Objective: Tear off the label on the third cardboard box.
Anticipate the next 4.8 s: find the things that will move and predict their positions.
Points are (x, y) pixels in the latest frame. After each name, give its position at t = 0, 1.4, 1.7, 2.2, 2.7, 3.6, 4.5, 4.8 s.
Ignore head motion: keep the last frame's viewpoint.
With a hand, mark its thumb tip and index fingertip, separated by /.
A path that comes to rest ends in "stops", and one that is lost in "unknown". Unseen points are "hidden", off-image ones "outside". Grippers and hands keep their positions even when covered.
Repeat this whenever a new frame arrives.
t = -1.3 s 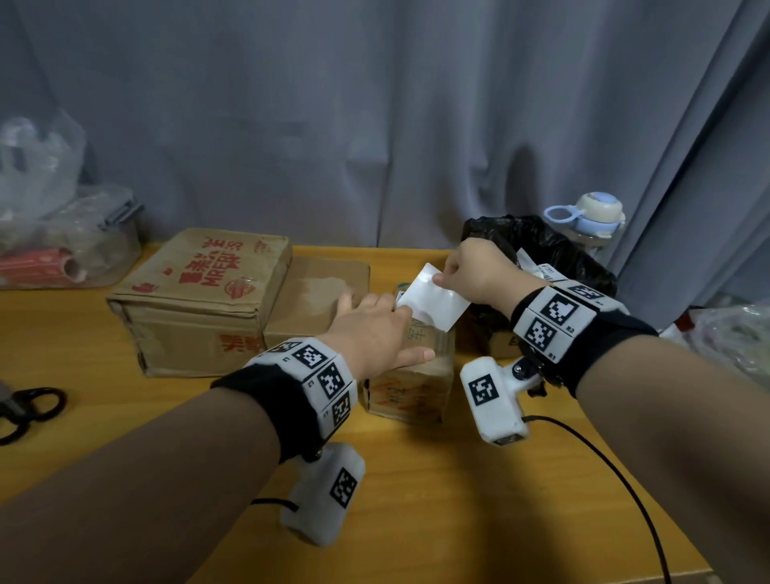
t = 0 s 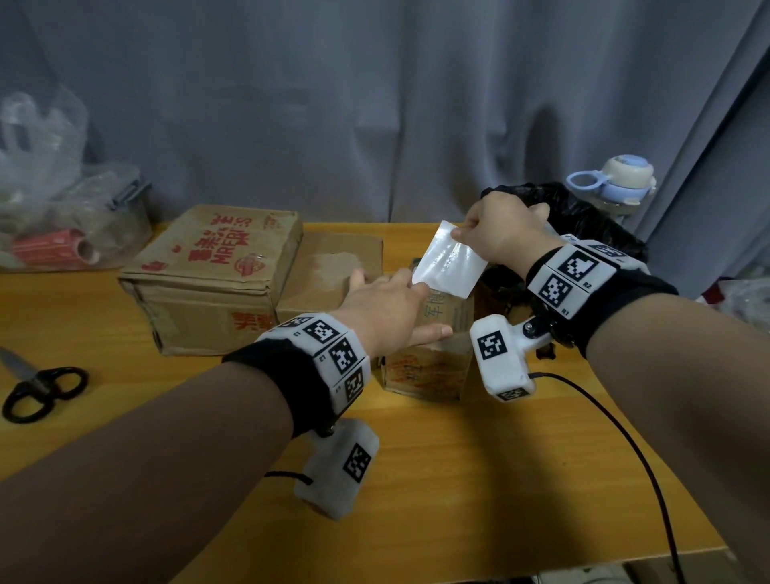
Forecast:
white shipping label: (450, 261) (469, 315) (475, 317) (463, 311) (454, 299) (460, 298) (455, 307) (469, 305)
small narrow cardboard box: (430, 343) (454, 367) (464, 371) (466, 373) (460, 365) (449, 363) (431, 359) (438, 361)
left hand: (451, 328)/(420, 302) (445, 332)/(413, 308) (440, 323)/(427, 288) (443, 329)/(422, 298) (436, 313)/(416, 283) (414, 325)/(397, 291) (417, 325)/(393, 288) (417, 323)/(399, 291)
right hand: (456, 225)/(474, 240) (424, 302)/(441, 289) (444, 300)/(459, 300) (451, 282)/(459, 277) (453, 265)/(461, 273) (442, 267)/(443, 257) (403, 302)/(427, 290) (418, 286)/(452, 285)

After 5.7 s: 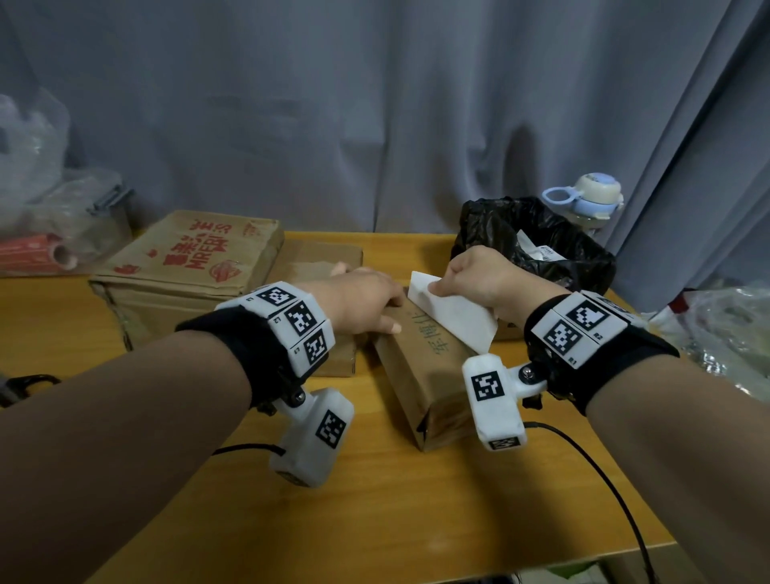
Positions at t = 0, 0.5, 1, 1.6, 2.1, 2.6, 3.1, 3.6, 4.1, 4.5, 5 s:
white shipping label: (455, 312) (455, 312) (460, 312) (455, 311) (457, 316) (459, 325) (459, 333) (446, 329) (430, 303) (432, 299) (435, 291)
small narrow cardboard box: (430, 367) (430, 366) (432, 371) (436, 370) (437, 372) (438, 370) (437, 380) (429, 357) (423, 341) (423, 350) (417, 347)
left hand: (405, 324)/(406, 300) (403, 321)/(407, 302) (430, 330)/(417, 297) (428, 331)/(409, 304) (428, 332)/(407, 305) (428, 334)/(408, 306) (428, 331)/(413, 309) (426, 323)/(415, 274) (397, 323)/(401, 298) (411, 333)/(423, 304) (428, 279)/(420, 288)
right hand: (427, 287)/(446, 289) (432, 285)/(458, 284) (441, 282)/(451, 280) (450, 283)/(458, 281) (470, 298)/(485, 301) (472, 308)/(475, 314) (470, 316)/(467, 285) (457, 296)/(458, 296) (439, 291)/(444, 230) (429, 340)/(438, 297) (423, 352)/(430, 303)

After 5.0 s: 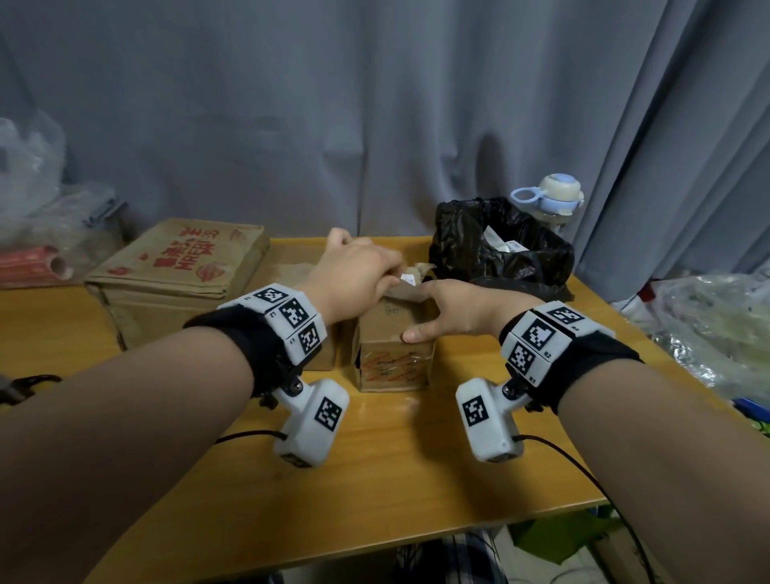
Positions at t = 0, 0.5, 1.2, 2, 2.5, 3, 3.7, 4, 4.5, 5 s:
white shipping label: (408, 279) (403, 273) (401, 263) (409, 204) (421, 201) (447, 258) (471, 380) stops
small narrow cardboard box: (396, 332) (389, 343) (387, 340) (385, 335) (385, 334) (383, 337) (383, 337) (379, 331) (385, 333) (382, 337)
left hand: (402, 270)/(396, 279) (394, 291)/(387, 292) (404, 307)/(403, 306) (399, 307)/(405, 308) (397, 308)/(394, 284) (395, 291)/(377, 310) (383, 302)/(374, 285) (381, 313)/(366, 280) (385, 316)/(363, 290) (384, 320)/(366, 293)
right hand: (402, 337)/(408, 295) (405, 280)/(420, 290) (416, 256)/(436, 261) (436, 194)/(450, 209) (433, 204)/(428, 203) (471, 255)/(463, 254) (428, 303)/(443, 315) (370, 303)/(401, 274) (384, 293)/(393, 276) (395, 315)/(403, 323)

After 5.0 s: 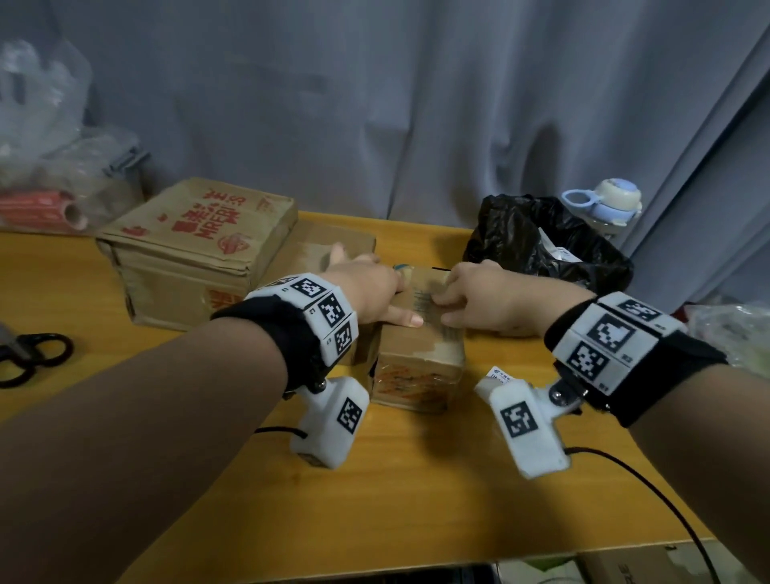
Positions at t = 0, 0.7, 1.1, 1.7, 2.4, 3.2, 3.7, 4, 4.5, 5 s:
small narrow cardboard box: (419, 338) (419, 347) (421, 348) (435, 348) (431, 345) (422, 333) (425, 335) (432, 340) (437, 344) (436, 348)
left hand: (423, 320)/(401, 286) (423, 324)/(408, 288) (426, 325)/(415, 282) (421, 348)/(416, 310) (423, 347)/(403, 277) (416, 347)/(389, 277) (415, 349)/(390, 276) (416, 350)/(395, 278) (420, 354)/(392, 279) (414, 346)/(399, 279)
right hand: (435, 316)/(440, 325) (438, 296)/(435, 294) (439, 336)/(433, 330) (438, 319)/(430, 297) (415, 288)/(449, 290) (404, 283)/(442, 297) (423, 290)/(447, 299) (435, 309)/(439, 312) (420, 310)/(438, 316) (397, 331)/(436, 317)

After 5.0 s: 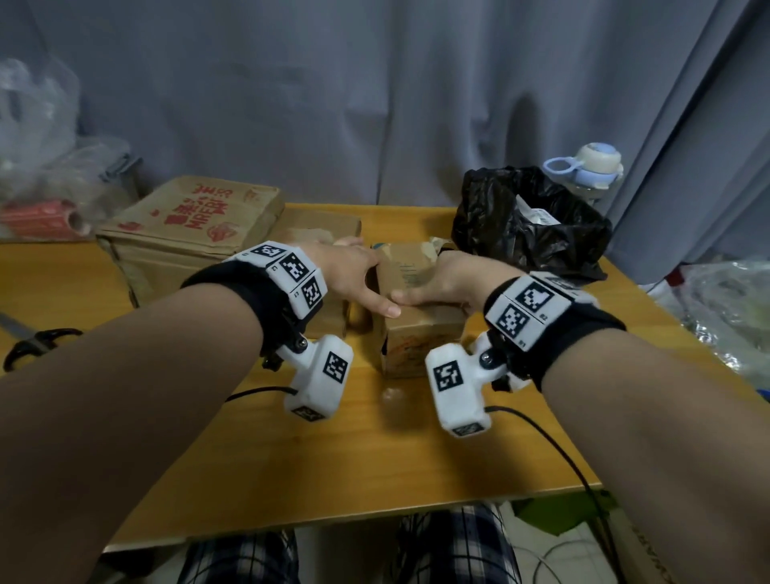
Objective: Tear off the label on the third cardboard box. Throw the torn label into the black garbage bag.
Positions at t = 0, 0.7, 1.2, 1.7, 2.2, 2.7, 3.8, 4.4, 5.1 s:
white shipping label: (515, 382) (515, 382) (515, 382) (515, 382) (515, 382) (515, 382) (517, 168) (527, 134) (524, 188)
small narrow cardboard box: (419, 312) (420, 307) (413, 300) (420, 307) (415, 289) (422, 305) (436, 278) stops
left hand: (399, 314)/(385, 255) (399, 312)/(381, 256) (396, 312)/(376, 254) (397, 312)/(385, 252) (396, 297)/(366, 259) (415, 272)/(413, 238) (483, 155)/(495, 154) (515, 135)/(541, 129) (500, 186)/(502, 183)
right hand: (381, 300)/(422, 288) (386, 253)/(432, 257) (381, 255)/(431, 255) (443, 273)/(444, 278) (484, 227)/(479, 238) (508, 307)/(521, 314) (543, 159)/(518, 155) (523, 132)/(528, 106) (546, 195)/(527, 193)

